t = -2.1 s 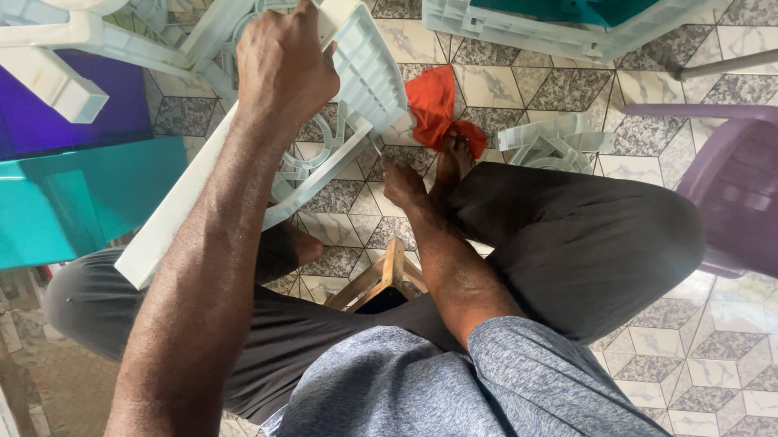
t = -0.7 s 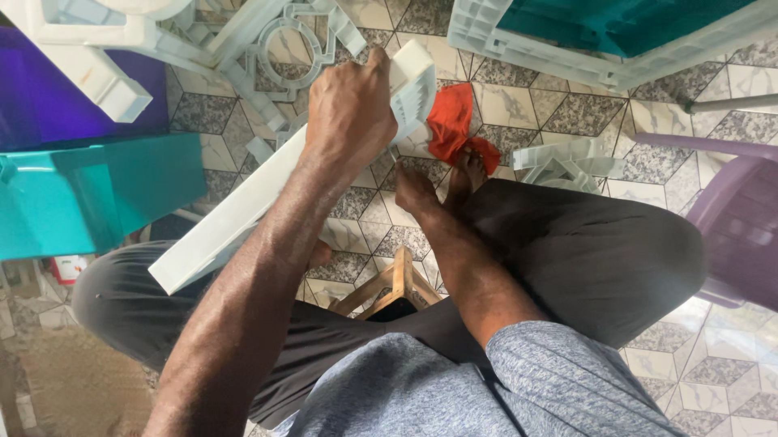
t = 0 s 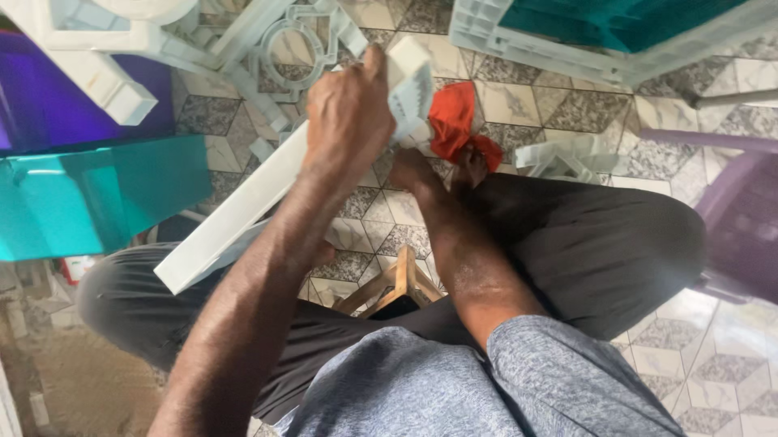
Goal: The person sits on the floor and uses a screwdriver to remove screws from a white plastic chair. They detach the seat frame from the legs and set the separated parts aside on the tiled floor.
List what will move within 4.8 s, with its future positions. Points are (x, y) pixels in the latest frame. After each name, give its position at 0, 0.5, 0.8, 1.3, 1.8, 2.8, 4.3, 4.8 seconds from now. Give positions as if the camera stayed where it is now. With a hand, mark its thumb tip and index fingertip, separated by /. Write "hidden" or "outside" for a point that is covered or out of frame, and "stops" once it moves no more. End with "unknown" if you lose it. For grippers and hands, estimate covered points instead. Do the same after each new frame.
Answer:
white plastic frame: (277, 172) (263, 142) (256, 134) (269, 151) (327, 177) (322, 171) (264, 154) (290, 128)
left hand: (365, 95)/(367, 54) (356, 66)/(358, 37) (369, 56)/(354, 36) (387, 90)/(364, 65) (400, 106)/(379, 100) (388, 108)/(378, 93) (410, 65)/(386, 43) (416, 106)/(398, 74)
right hand: (396, 171)/(399, 168) (402, 170)/(400, 154) (397, 170)/(393, 155) (399, 171)/(396, 154) (402, 175)/(397, 159) (401, 188)/(399, 160) (392, 169)/(394, 166) (394, 169)/(393, 156)

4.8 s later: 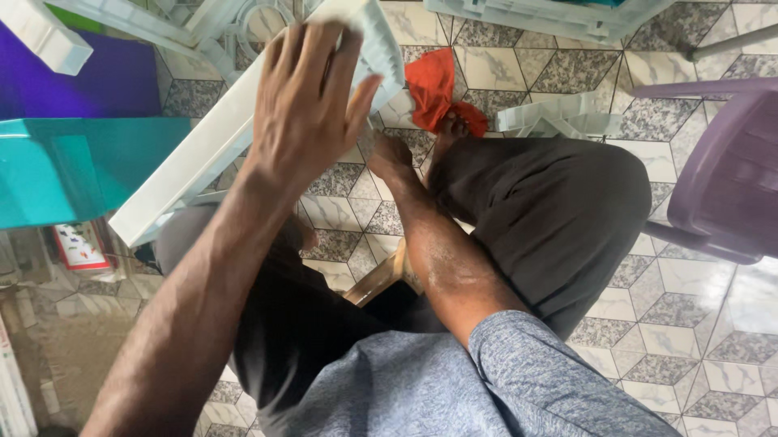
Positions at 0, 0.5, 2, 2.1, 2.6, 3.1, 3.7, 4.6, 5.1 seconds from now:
white plastic frame: (226, 121) (212, 74) (255, 136) (259, 127) (256, 138) (257, 144) (279, 165) (291, 197) (309, 171)
left hand: (369, 86)/(342, 50) (344, 154)/(333, 144) (355, 127)/(359, 106) (358, 125)/(359, 107) (359, 125)/(356, 113) (360, 125)/(358, 113) (367, 131)/(366, 116) (362, 144)/(362, 130) (356, 145)/(357, 128)
right hand: (376, 152)/(375, 138) (362, 148)/(362, 143) (401, 147)/(399, 127) (401, 146)/(399, 126) (405, 148)/(399, 125) (404, 151)/(397, 124) (399, 157)/(398, 133) (401, 161)/(403, 155) (400, 162)/(400, 158)

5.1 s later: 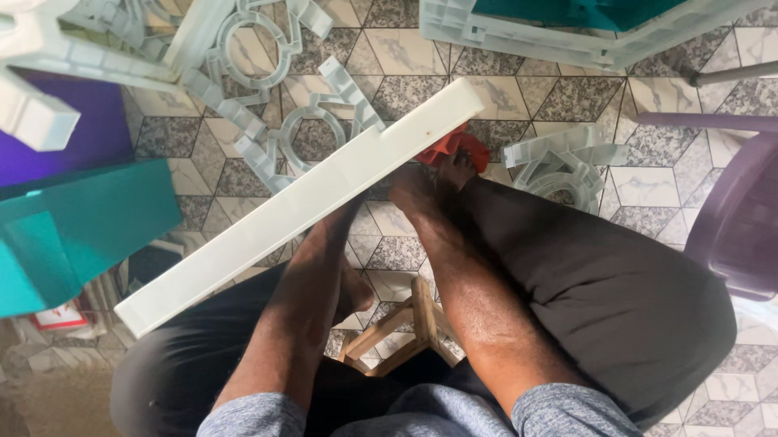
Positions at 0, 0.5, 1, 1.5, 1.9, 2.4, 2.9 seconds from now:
white plastic frame: (304, 200) (325, 156) (312, 140) (324, 151) (297, 145) (273, 153) (262, 155)
screwdriver: hidden hidden (409, 199) (390, 177) (379, 193) (380, 192) (356, 238)
left hand: (353, 171)/(353, 153) (346, 239)/(334, 224) (260, 249)/(235, 245) (257, 267)/(235, 259) (271, 265)/(246, 259) (282, 262)/(264, 257) (282, 250)/(274, 247)
right hand: (400, 184)/(399, 180) (417, 202)/(421, 202) (403, 204)/(407, 207) (386, 183)/(384, 177) (375, 196)/(373, 198) (379, 197)/(384, 205) (375, 248)/(352, 231)

